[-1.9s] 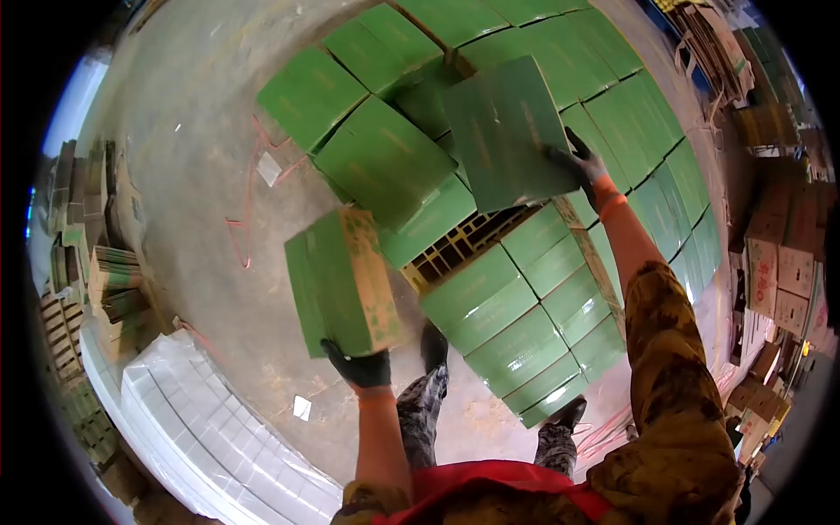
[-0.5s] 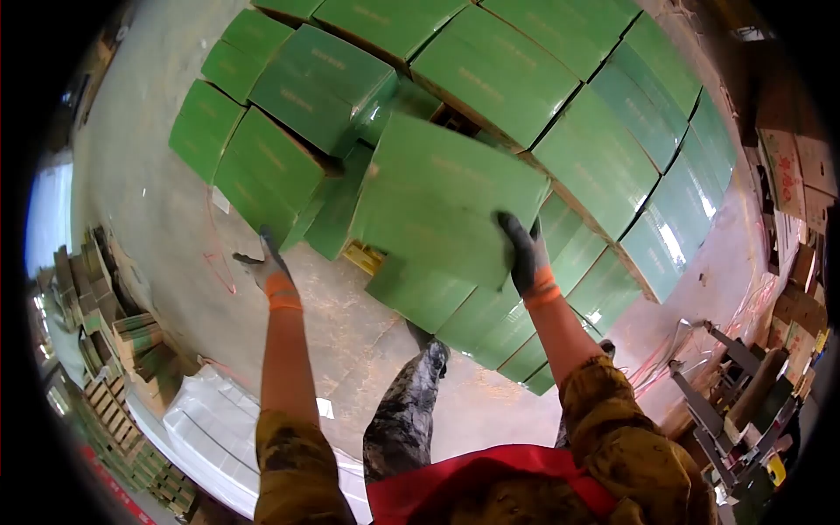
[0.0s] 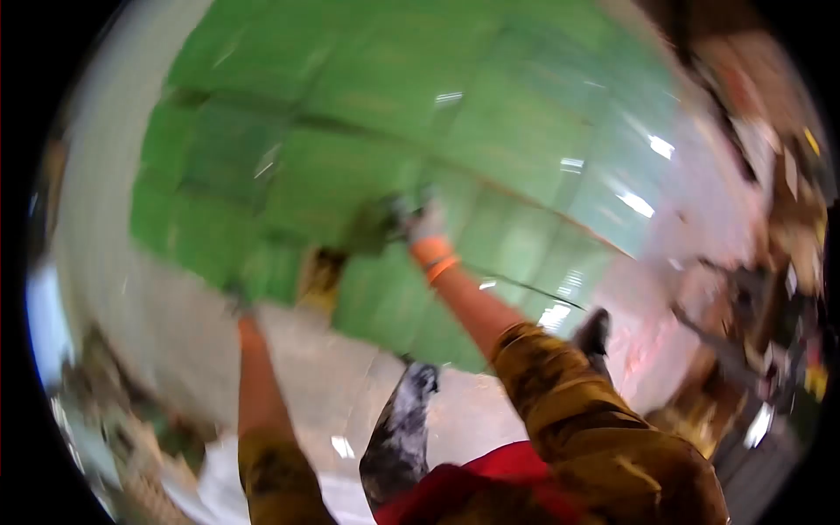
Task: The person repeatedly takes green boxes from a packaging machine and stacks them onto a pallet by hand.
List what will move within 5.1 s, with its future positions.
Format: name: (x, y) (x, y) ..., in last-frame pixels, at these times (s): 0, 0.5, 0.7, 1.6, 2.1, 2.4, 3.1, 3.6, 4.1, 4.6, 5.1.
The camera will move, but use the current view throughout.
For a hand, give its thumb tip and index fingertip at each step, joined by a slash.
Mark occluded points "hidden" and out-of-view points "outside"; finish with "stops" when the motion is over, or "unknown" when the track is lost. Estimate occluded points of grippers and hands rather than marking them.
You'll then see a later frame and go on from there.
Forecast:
dark green carton: hidden (799, 324) (785, 316) (781, 299) (679, 369) (449, 403) (420, 338) stops
dark green carton: hidden (808, 350) (808, 350) (781, 365) (741, 356) (587, 326) (472, 245) stops
dark green carton: hidden hidden hidden (779, 333) (779, 333) (779, 333) (779, 333) (739, 313) (755, 313) (731, 320) (512, 413)
dark green carton: hidden hidden hidden hidden hidden hidden hidden (813, 355) (805, 358) (765, 367) (647, 351)
left hand: (234, 283)/(230, 287) (760, 264)/(741, 252) (754, 249)/(747, 233) (798, 294)/(785, 280) (675, 376)/(672, 364) (424, 445)/(426, 418) (435, 351)/(409, 341) (798, 315)/(787, 307) (767, 327)/(752, 321) (763, 342)/(756, 333) (550, 445)/(541, 433)
right hand: (396, 206)/(421, 190) (777, 334)/(795, 322) (769, 352)/(776, 338) (772, 413)/(776, 410) (756, 410)/(753, 384) (660, 328)/(641, 287) (650, 306)/(670, 271) (777, 372)/(791, 354) (788, 382)/(803, 365) (756, 416)/(754, 404) (693, 355)/(679, 327)

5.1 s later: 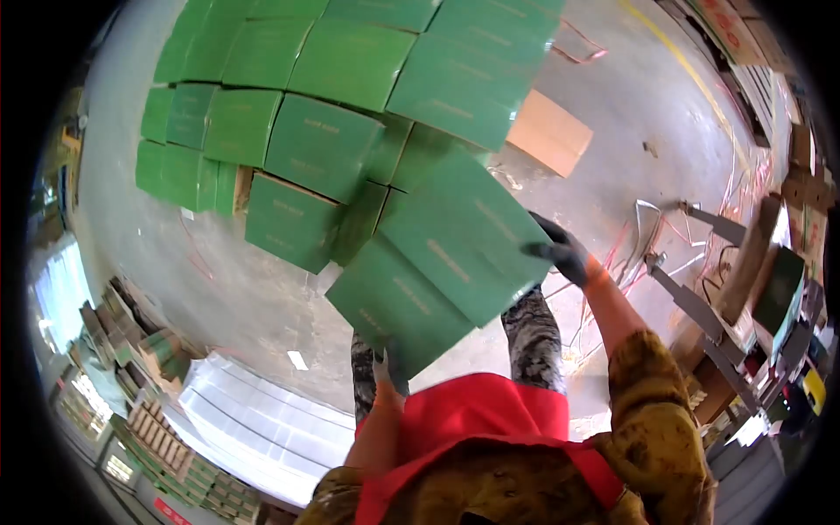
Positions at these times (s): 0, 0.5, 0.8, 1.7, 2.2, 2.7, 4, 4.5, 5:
dark green carton: (391, 315) (381, 266) (397, 253) (387, 263) stops
dark green carton: (467, 236) (426, 177) stops
dark green carton: (780, 289) (780, 289) (755, 250) (680, 253) (223, 260) (262, 202) (224, 202) (226, 197) (231, 191)
left hand: (389, 340)/(392, 330) (388, 307)/(378, 299) (487, 228)/(474, 207) (678, 301)/(666, 257) (206, 310)/(212, 299) (214, 253)/(223, 247) (214, 240)/(225, 232) (226, 236)/(233, 230) (223, 217)/(225, 221)
right hand: (542, 251)/(530, 217) (511, 215)/(527, 183) (756, 279)/(788, 257) (752, 354)/(777, 329) (223, 260)/(221, 222) (222, 207)/(223, 179) (246, 212)/(240, 182) (269, 218)/(262, 194) (245, 130)/(238, 100)

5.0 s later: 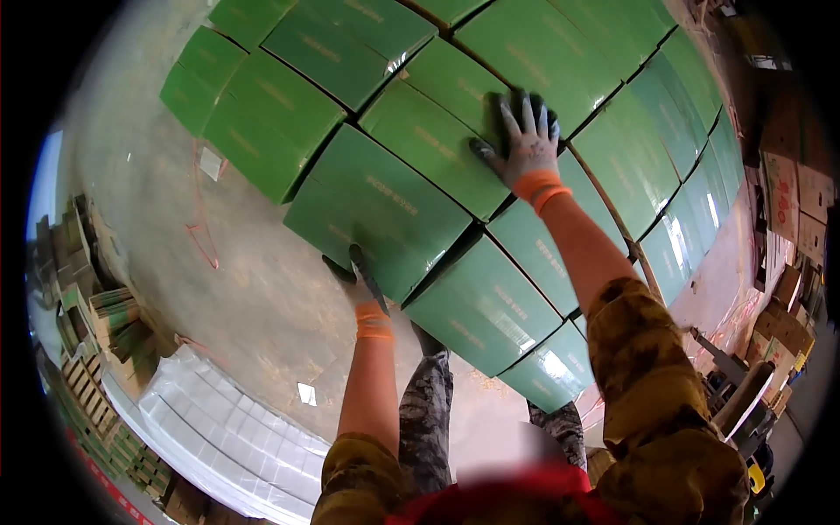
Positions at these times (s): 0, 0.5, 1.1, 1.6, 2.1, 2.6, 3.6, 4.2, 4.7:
dark green carton: (545, 249) (545, 249) (550, 227) (555, 236) stops
dark green carton: (624, 309) (624, 309) (624, 309) (617, 310) (600, 295) (605, 294) (606, 304) stops
left hand: (354, 251)/(334, 247) (343, 241)/(338, 231) (433, 317)/(433, 306) (425, 315)/(434, 296) (449, 351)/(454, 339) (519, 376)/(517, 369) (484, 386)/(464, 372) (432, 501)/(424, 491) (645, 474)/(635, 461)
right hand: (482, 148)/(504, 97) (474, 146)/(507, 101) (567, 247)/(594, 210) (650, 339)/(662, 332) (632, 335)/(641, 325) (634, 323)/(635, 309) (645, 337)/(639, 327) (631, 485)/(632, 470) (692, 487)/(699, 483)

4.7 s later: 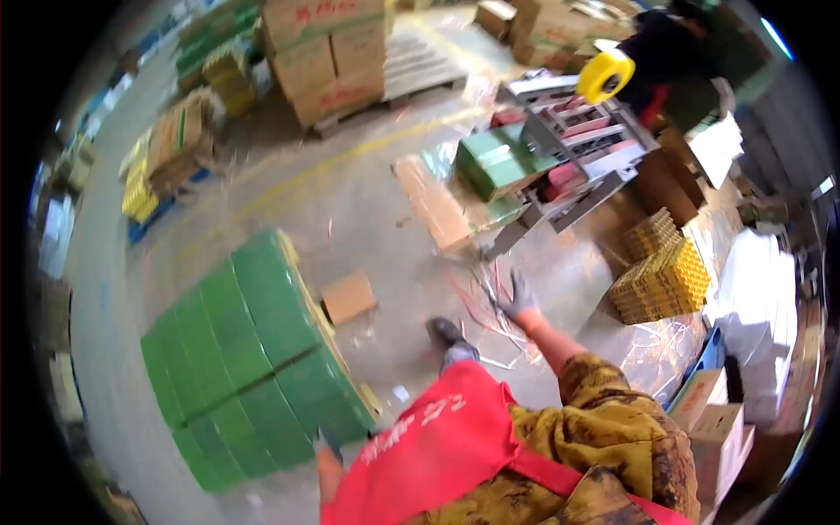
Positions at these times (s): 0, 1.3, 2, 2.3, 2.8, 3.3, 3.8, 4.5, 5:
light green carton: (501, 160) (342, 309) (318, 422) (325, 411) (310, 399) (259, 472) outside outside (197, 477)
green carton with brown ends: (348, 298) (348, 298) (343, 298) (350, 314) (247, 328) (301, 449) outside (183, 481) (173, 440)
left hand: (333, 419)/(338, 418) (322, 334)/(332, 327) (322, 445)/(334, 446) (319, 435)/(333, 435) (308, 423)/(311, 422) (331, 505)/(323, 494) outside outside (203, 494)/(205, 494)
right hand: (495, 297)/(515, 269) (356, 252)/(355, 245) (341, 294)/(332, 284) (357, 309)/(342, 297) (270, 323)/(248, 315) (294, 450)/(256, 419) (268, 521)/(272, 516) (183, 478)/(188, 474) (170, 434)/(175, 433)

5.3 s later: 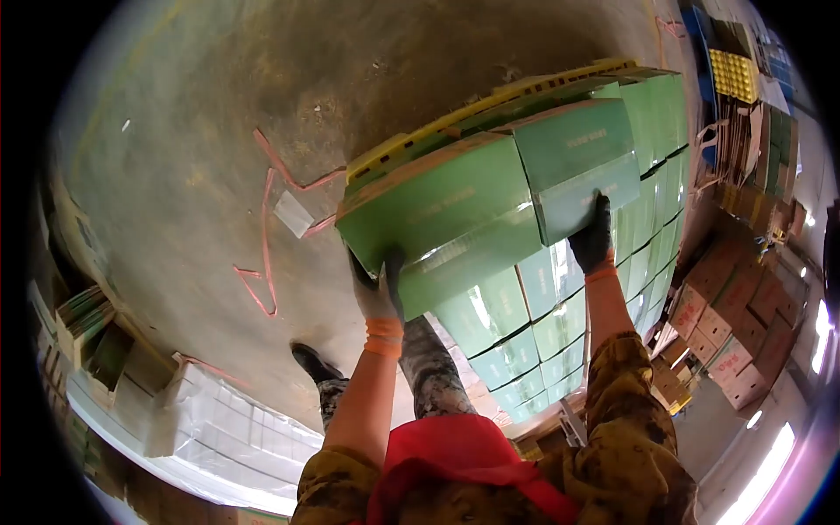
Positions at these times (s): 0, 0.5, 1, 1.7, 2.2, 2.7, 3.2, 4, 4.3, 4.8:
left hand: (387, 256)/(359, 237) (384, 257)/(363, 240) (426, 333)/(408, 310) (411, 493)/(404, 490) (598, 479)/(598, 471) (544, 480)/(531, 474) (575, 457)/(564, 451) (630, 442)/(627, 432) (630, 438)/(627, 431) (633, 444)/(631, 437)
right hand: (607, 200)/(586, 186) (601, 198)/(584, 191) (542, 349)/(539, 331) (548, 475)/(558, 462) (616, 462)/(622, 465) (600, 462)/(603, 462) (591, 461)/(589, 459) (606, 465)/(604, 462) (611, 461)/(607, 455) (612, 460)/(608, 455)

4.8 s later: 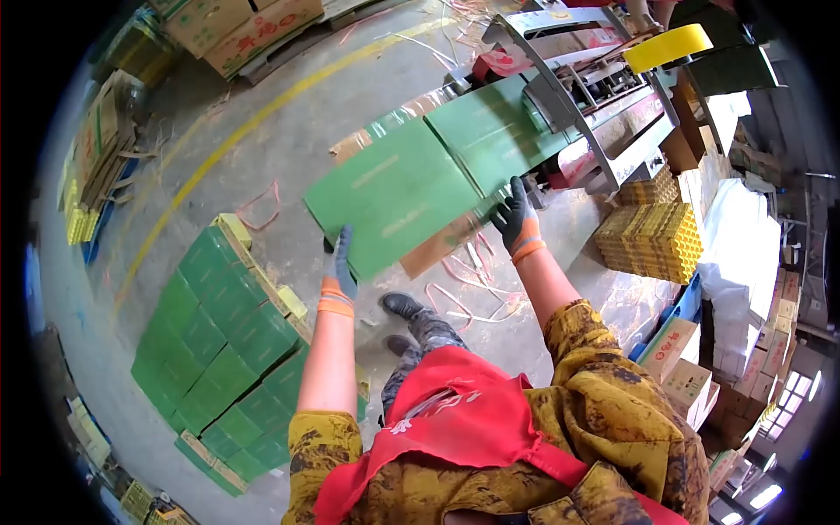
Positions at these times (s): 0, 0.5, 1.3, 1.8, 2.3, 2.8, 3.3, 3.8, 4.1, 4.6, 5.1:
light green carton: (391, 197) (306, 255) (251, 472) (238, 467) stops
light green carton: (488, 138) (426, 171) (213, 435) (203, 441) (200, 434) stops
light green carton: hidden (512, 107) (512, 107) (512, 107) (512, 107) (428, 167) (392, 183) (326, 274) (289, 394) (271, 455) (262, 441)
light green carton: hidden hidden hidden hidden hidden (489, 143) (505, 130) (418, 194) (254, 347) (216, 444) (210, 433)
left hand: (343, 229)/(347, 219) (270, 280)/(276, 269) (266, 491)/(266, 485) (250, 484)/(250, 479) (263, 470)/(263, 473) (327, 238)/(345, 216) (352, 214)/(357, 201) (283, 332)/(285, 314) (279, 449)/(275, 438) (271, 489)/(268, 481) (266, 473)/(267, 468)
right hand: (516, 180)/(511, 181) (444, 197)/(427, 209) (221, 443)/(225, 440) (208, 452)/(211, 444) (255, 397)/(256, 385) (504, 201)/(505, 192) (510, 154)/(497, 162) (427, 242)/(423, 229) (283, 372)/(280, 359) (227, 448)/(229, 442) (221, 439)/(224, 429)

